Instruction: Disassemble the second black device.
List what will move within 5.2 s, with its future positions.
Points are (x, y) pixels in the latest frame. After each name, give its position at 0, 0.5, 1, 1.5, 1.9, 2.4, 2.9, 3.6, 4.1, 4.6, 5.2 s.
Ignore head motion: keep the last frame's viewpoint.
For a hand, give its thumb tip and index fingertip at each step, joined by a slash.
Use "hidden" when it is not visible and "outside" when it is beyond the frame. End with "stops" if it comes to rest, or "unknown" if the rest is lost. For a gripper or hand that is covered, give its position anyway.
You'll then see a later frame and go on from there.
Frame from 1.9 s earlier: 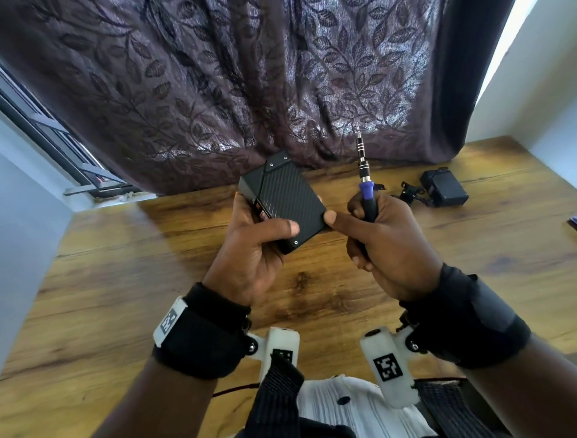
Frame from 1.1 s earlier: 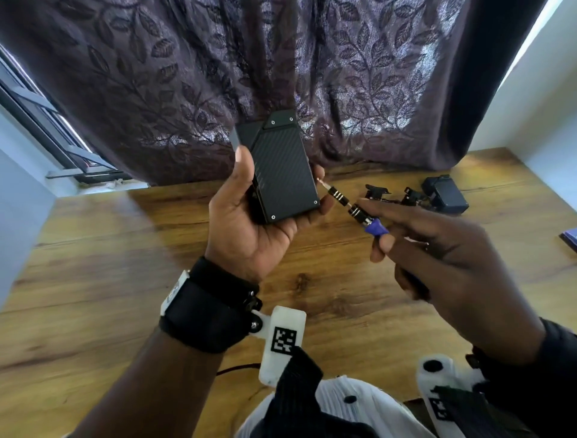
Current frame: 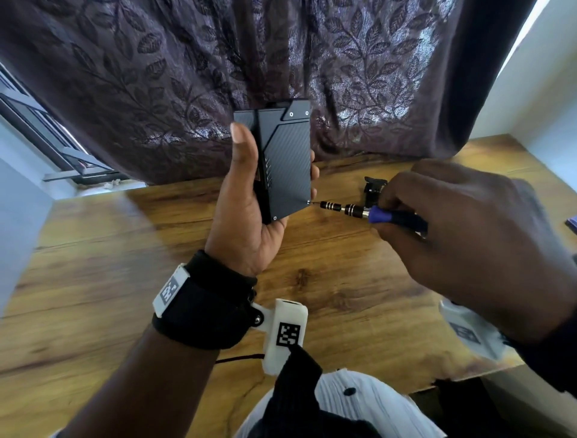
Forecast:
black carbon-textured box device: (280, 161) (279, 162) (270, 135) (264, 148) (264, 150) (257, 152) (253, 156) (260, 162) (264, 159) (262, 158) (268, 157)
blue-handled precision screwdriver: (378, 215) (368, 215) (363, 208) (358, 211) (359, 214) (353, 216) (353, 219) (357, 219) (358, 216) (347, 218) (354, 220)
left hand: (241, 130)/(295, 133) (242, 132)/(293, 132) (224, 109)/(283, 107) (220, 117)/(281, 118) (219, 121)/(279, 121) (210, 120)/(271, 121) (200, 123)/(267, 128) (213, 136)/(273, 133) (215, 134)/(276, 133) (215, 137)/(274, 136) (224, 131)/(282, 133)
right hand: (379, 223)/(389, 218) (359, 220)/(383, 232) (355, 220)/(376, 231) (354, 215)/(374, 229) (349, 228)/(377, 224) (343, 227)/(369, 227) (345, 240)/(363, 222) (350, 231)/(369, 230) (351, 226)/(372, 228) (351, 209)/(370, 230) (348, 226)/(367, 247)

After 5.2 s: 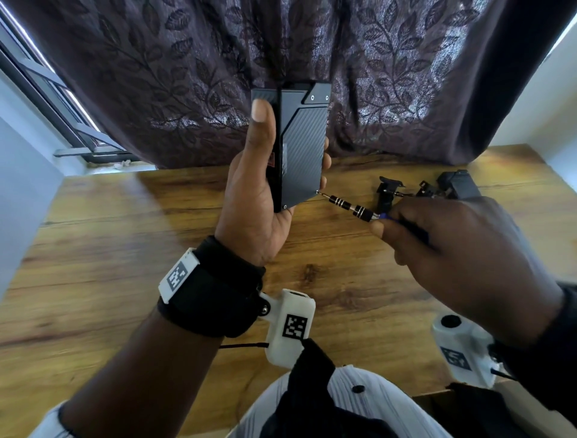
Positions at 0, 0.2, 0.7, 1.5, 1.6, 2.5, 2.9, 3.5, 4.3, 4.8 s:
black carbon-textured box device: (297, 145) (296, 141) (280, 145) (273, 151) (275, 152) (281, 159) (285, 160) (287, 152) (283, 143) (278, 135)
blue-handled precision screwdriver: (381, 218) (382, 221) (377, 219) (340, 234) (339, 234) (344, 241) (361, 226) (358, 220) (351, 219) (347, 215)
left hand: (256, 114)/(312, 123) (258, 99)/(311, 117) (240, 108)/(294, 119) (238, 115)/(286, 126) (241, 118)/(290, 129) (250, 124)/(295, 136) (249, 134)/(301, 146) (253, 123)/(296, 133) (249, 114)/(292, 120) (242, 104)/(283, 117)
right hand: (376, 223)/(392, 247) (369, 241)/(388, 227) (376, 221)/(379, 235) (343, 241)/(316, 191) (340, 241)/(313, 194) (347, 246)/(317, 201) (362, 244)/(374, 226) (344, 239)/(367, 224) (327, 240)/(358, 217) (332, 232)/(352, 229)

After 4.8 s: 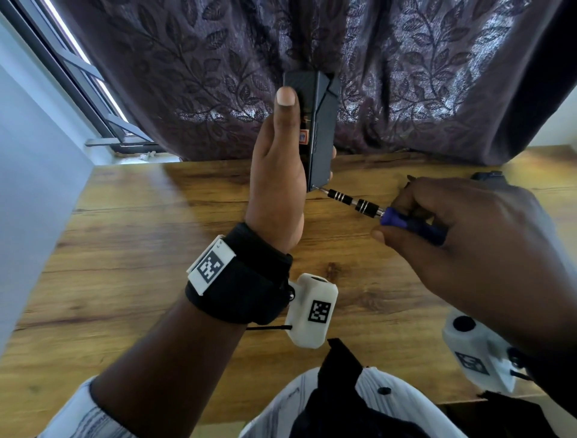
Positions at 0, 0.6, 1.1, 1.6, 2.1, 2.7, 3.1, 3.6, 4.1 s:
black carbon-textured box device: (316, 130) (305, 125) (313, 132) (311, 128) (316, 131) (324, 128) (329, 140) (331, 133) (326, 134)
blue-handled precision screwdriver: (389, 217) (381, 212) (389, 214) (387, 213) (390, 216) (402, 219) (409, 222) (406, 216) (399, 219)
left hand: (283, 98)/(321, 111) (270, 94)/(314, 107) (290, 97)/(319, 122) (287, 95)/(316, 120) (293, 97)/(322, 121) (302, 93)/(332, 121) (308, 107)/(339, 123) (309, 100)/(338, 120) (303, 100)/(333, 120)
right hand: (372, 233)/(393, 232) (403, 244)/(383, 211) (390, 214)/(403, 221) (389, 218)/(396, 223) (397, 214)/(402, 230) (402, 209)/(414, 244) (414, 200)/(418, 230) (396, 218)/(411, 237) (397, 220)/(405, 235)

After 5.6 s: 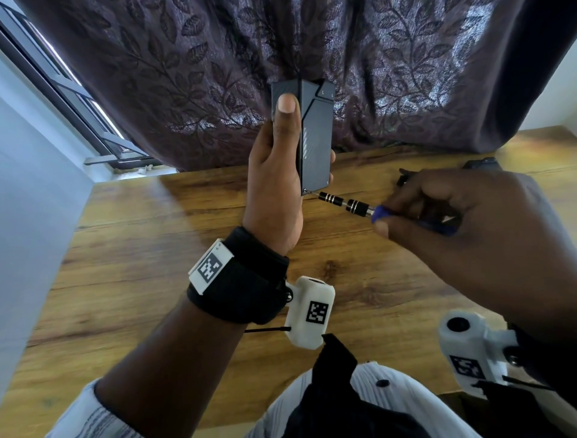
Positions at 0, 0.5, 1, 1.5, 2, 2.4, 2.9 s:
black carbon-textured box device: (309, 135) (309, 137) (317, 145) (304, 154) (320, 172) (365, 188) (441, 168)
blue-handled precision screwdriver: (380, 214) (381, 216) (385, 216) (397, 208) (358, 251) (439, 232) (557, 208)
left hand: (283, 107)/(316, 121) (285, 110)/(316, 123) (295, 113)/(322, 127) (266, 126)/(316, 135) (284, 149)/(338, 155) (340, 169)/(373, 163) (443, 159)/(444, 153)
right hand: (373, 227)/(385, 225) (376, 236)/(385, 218) (374, 230)/(378, 215) (370, 241)/(372, 222) (358, 257)/(336, 211) (405, 247)/(418, 228) outside/(547, 209)

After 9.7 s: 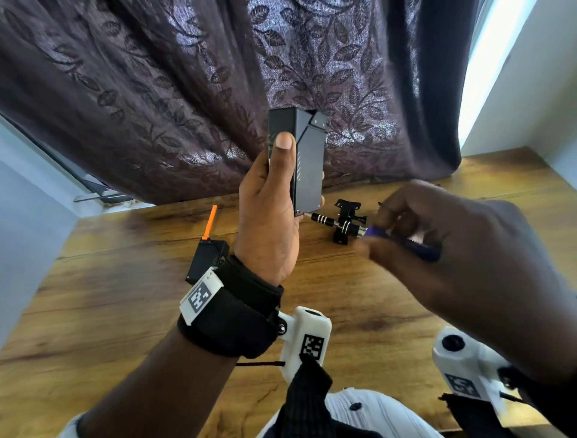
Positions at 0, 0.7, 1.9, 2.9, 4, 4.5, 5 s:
black carbon-textured box device: (303, 161) (304, 165) (252, 191) (192, 196) (189, 208) (197, 229) (210, 247)
blue-handled precision screwdriver: (373, 233) (375, 241) (312, 272) (214, 277) (205, 202) (222, 217) (242, 219)
left hand: (282, 138)/(308, 148) (284, 144)/(310, 145) (230, 171)/(260, 169) (168, 175)/(201, 177) (184, 203)/(204, 183) (181, 196)/(186, 190) (183, 211)/(201, 217)
right hand: (355, 244)/(383, 240) (365, 264)/(382, 244) (313, 289)/(310, 275) (203, 291)/(212, 275) (162, 218)/(182, 191) (199, 241)/(196, 223) (211, 237)/(221, 212)

